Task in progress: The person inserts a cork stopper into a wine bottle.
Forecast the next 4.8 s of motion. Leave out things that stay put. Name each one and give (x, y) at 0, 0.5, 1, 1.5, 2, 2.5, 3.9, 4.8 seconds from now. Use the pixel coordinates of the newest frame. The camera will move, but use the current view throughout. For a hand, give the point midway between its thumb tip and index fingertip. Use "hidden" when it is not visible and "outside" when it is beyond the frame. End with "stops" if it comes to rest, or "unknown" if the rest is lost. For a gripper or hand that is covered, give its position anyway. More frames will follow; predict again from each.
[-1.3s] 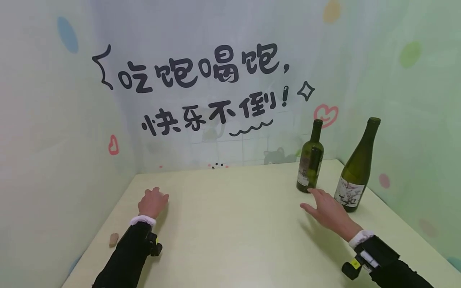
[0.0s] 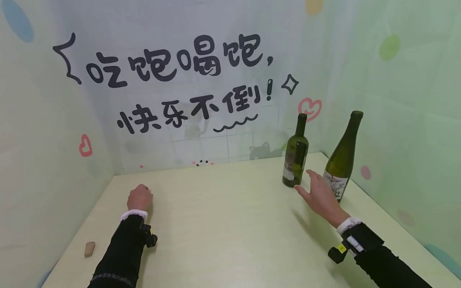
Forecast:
dark green wine bottle with brown label: (296, 155) (296, 155) (296, 155) (296, 155) (296, 155) (295, 156) (276, 164) (243, 181)
tan cork stopper: hidden (168, 176) (190, 167) (196, 170) (189, 177) (171, 181) (134, 183) (136, 181)
left hand: (150, 190) (170, 174) (191, 166) (197, 169) (190, 177) (172, 181) (138, 182) (139, 179)
right hand: (296, 178) (297, 169) (297, 159) (297, 147) (297, 139) (292, 134) (271, 143) (237, 161)

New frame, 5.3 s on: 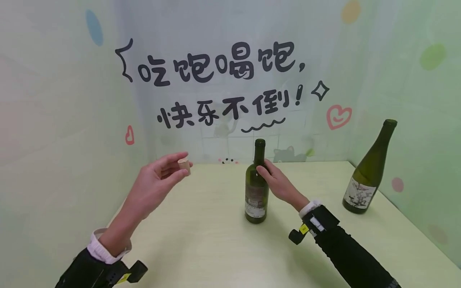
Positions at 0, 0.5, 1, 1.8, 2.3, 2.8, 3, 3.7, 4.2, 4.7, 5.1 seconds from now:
dark green wine bottle with brown label: (257, 186) (250, 193) (242, 200) (238, 207) stops
tan cork stopper: (184, 166) (189, 165) (201, 156) (234, 148) (237, 148) (239, 150) (239, 151) stops
left hand: (186, 162) (192, 161) (204, 154) (235, 145) (239, 147) (240, 149) (240, 151) stops
right hand: (252, 165) (244, 170) (235, 176) (232, 180) stops

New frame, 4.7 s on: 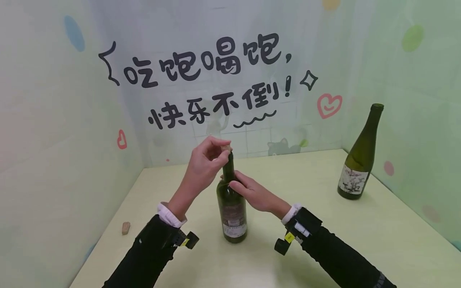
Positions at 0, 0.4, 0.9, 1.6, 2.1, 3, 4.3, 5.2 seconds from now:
dark green wine bottle with brown label: (232, 202) (231, 203) (231, 203) (231, 202) (227, 201) (203, 192) (173, 173) (161, 165)
tan cork stopper: (226, 148) (226, 148) (224, 147) (225, 148) (221, 147) (193, 141) (160, 127) (147, 122)
left hand: (226, 148) (226, 147) (221, 154) (229, 184) (226, 185) (200, 176) (170, 158) (159, 152)
right hand: (224, 179) (223, 178) (227, 176) (248, 182) (267, 194) (292, 201) (298, 199) (302, 200)

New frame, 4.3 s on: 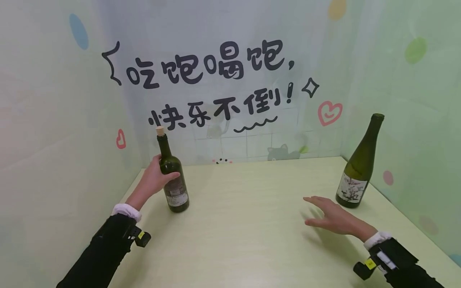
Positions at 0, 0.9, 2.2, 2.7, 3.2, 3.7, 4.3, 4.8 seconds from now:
dark green wine bottle with brown label: (173, 177) (160, 168) stops
tan cork stopper: (161, 130) (148, 124) stops
left hand: (170, 163) (159, 155) (154, 152) (147, 166) (138, 189) (129, 209) (126, 220) (131, 221)

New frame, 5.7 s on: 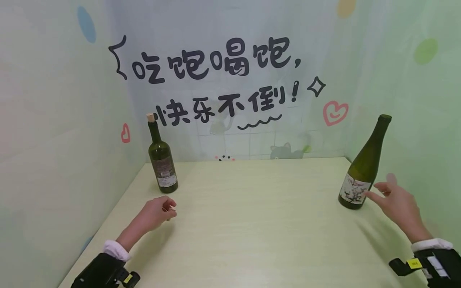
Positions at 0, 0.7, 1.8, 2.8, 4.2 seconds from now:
tapered green wine bottle with white label: (364, 168) (364, 168) (360, 167) (317, 166) (244, 181)
tan cork stopper: (170, 208) (198, 198) (207, 186) (202, 177) (200, 166)
left hand: (175, 207) (201, 198) (210, 184) (205, 175) (202, 163)
right hand: (360, 188) (365, 161) (358, 154) (313, 153) (238, 171)

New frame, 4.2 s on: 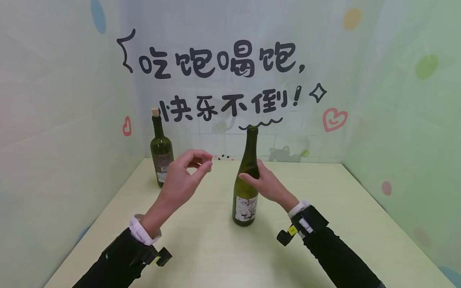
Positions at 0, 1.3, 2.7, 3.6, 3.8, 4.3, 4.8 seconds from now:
tapered green wine bottle with white label: (247, 180) (229, 190) stops
tan cork stopper: (208, 162) (230, 120) (232, 130) (232, 134) (233, 134) hidden hidden
left hand: (209, 160) (229, 118) (232, 127) (233, 134) stops
right hand: (240, 170) (221, 178) stops

